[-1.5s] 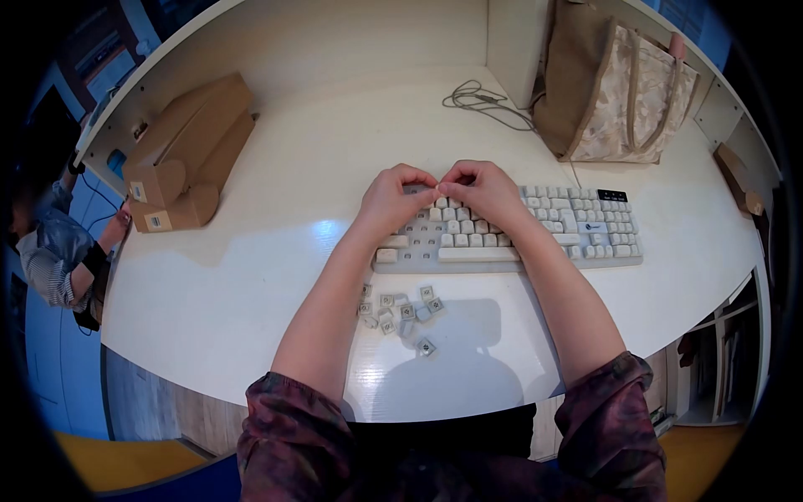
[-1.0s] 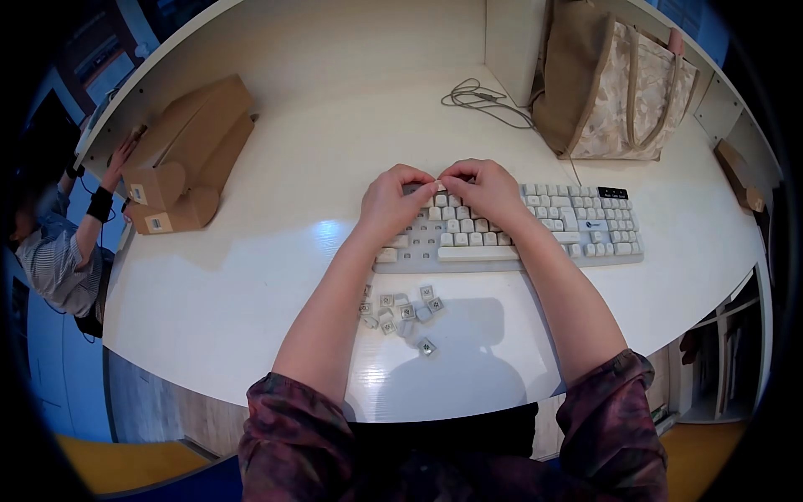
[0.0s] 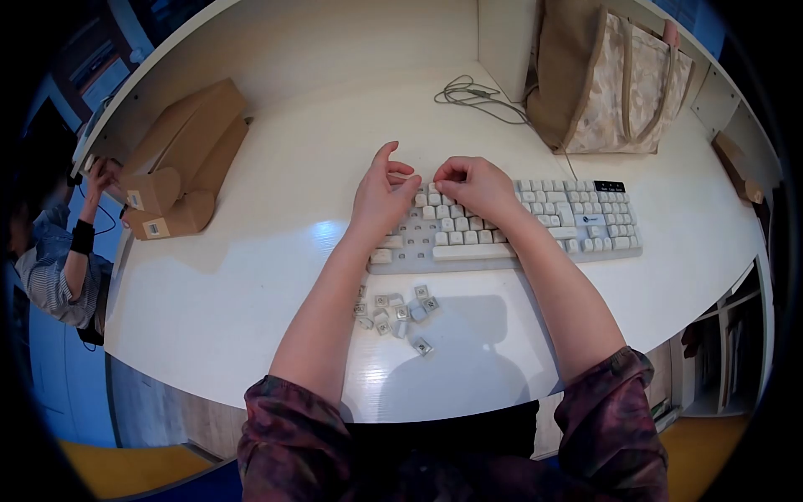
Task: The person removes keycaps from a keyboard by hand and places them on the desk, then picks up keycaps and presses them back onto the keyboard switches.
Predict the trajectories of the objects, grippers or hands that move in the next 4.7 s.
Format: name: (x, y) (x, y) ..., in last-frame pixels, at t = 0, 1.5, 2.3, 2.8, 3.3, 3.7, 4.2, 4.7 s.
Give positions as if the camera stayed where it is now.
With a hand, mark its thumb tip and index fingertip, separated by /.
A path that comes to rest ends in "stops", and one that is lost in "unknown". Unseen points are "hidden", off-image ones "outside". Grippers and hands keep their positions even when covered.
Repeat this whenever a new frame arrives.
white keycap: (432, 187) hidden (418, 185) (425, 187) (413, 188) (425, 182) (445, 172) (430, 167)
left hand: (418, 180)/(396, 146) (369, 222)/(375, 209) (410, 189)/(418, 177) (413, 194)/(416, 185) (407, 196)/(405, 184) (424, 188)/(423, 172) (434, 183)/(435, 168) (424, 180)/(426, 163)

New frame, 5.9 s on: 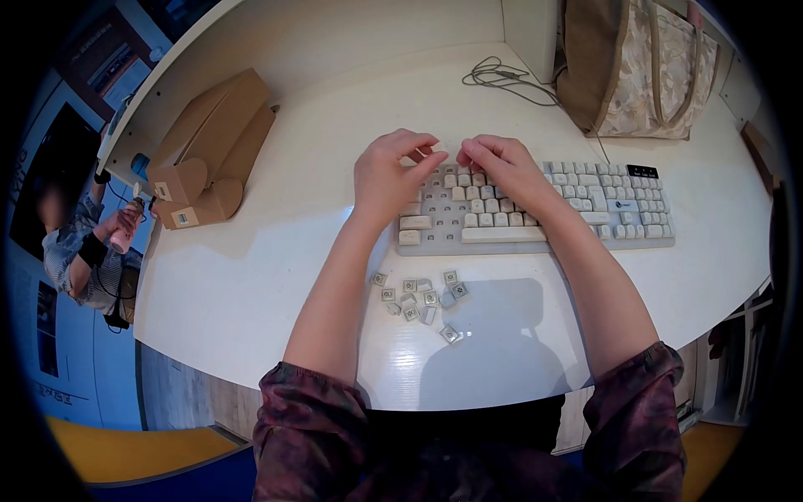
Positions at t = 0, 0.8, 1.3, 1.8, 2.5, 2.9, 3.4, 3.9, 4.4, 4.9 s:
left hand: (439, 159)/(434, 146) (442, 172)/(440, 164) (438, 174)/(438, 165) (445, 171)/(441, 164) (446, 168)/(441, 163) (446, 170)/(444, 165) stops
right hand: (463, 145)/(461, 162) (462, 164)/(454, 161) (463, 168)/(453, 161) (465, 170)/(456, 160) (465, 170)/(454, 162) (466, 172)/(458, 164) (466, 177)/(458, 167) (461, 170)/(458, 165) stops

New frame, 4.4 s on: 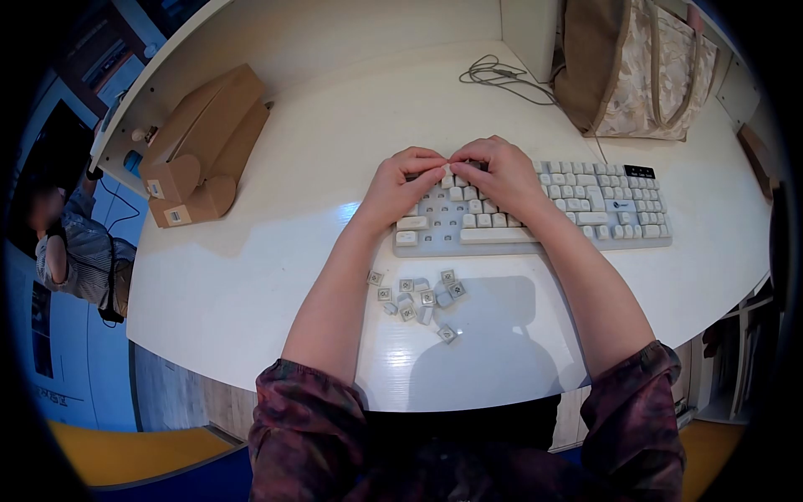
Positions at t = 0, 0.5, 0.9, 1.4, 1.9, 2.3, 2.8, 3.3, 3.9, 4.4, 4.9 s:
left hand: (442, 173)/(448, 164) (442, 172)/(446, 166) (442, 170)/(445, 165) (440, 173)/(447, 164) (436, 162)/(435, 142) (444, 162)/(445, 148) (444, 161)/(446, 158) (442, 162)/(446, 157) (432, 161)/(438, 149) stops

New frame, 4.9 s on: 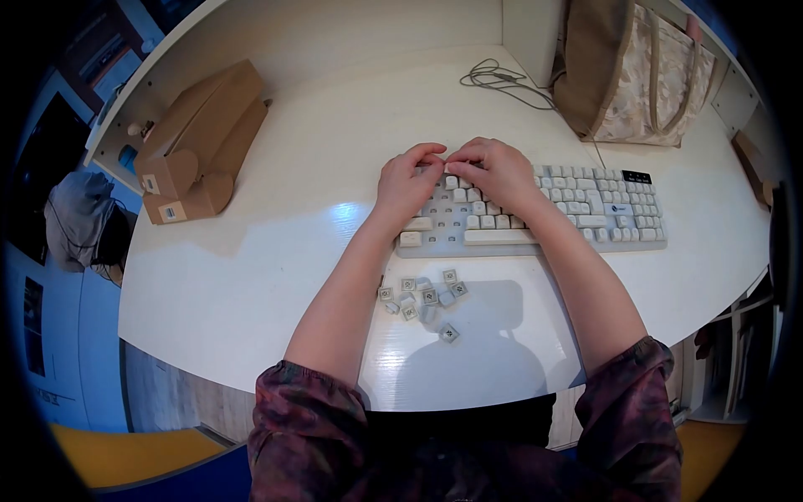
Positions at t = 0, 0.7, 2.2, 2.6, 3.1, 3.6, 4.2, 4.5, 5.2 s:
white keycap: (447, 168) (449, 170) (450, 167) (449, 169) (451, 165) (457, 150) (465, 131) (465, 131) (451, 158)
right hand: (452, 168)/(453, 165) (451, 171)/(453, 166) (454, 168)/(458, 164) (452, 171)/(456, 167) (452, 173)/(454, 167) (452, 172)/(455, 166) (470, 128)/(463, 132) (471, 128)/(463, 132) (456, 159)/(453, 157)

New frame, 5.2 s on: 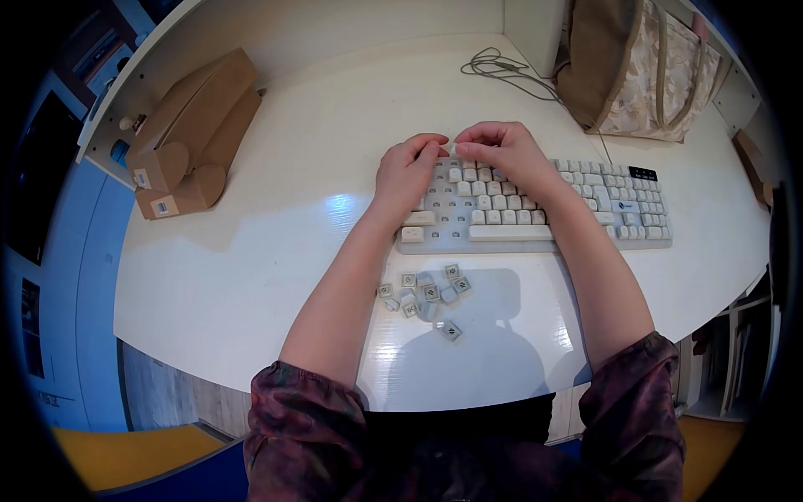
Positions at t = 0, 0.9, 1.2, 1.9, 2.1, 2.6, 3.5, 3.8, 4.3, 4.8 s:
left hand: (433, 144)/(444, 143) (436, 146)/(442, 146) (438, 149)/(442, 146) (447, 155)/(449, 151) stops

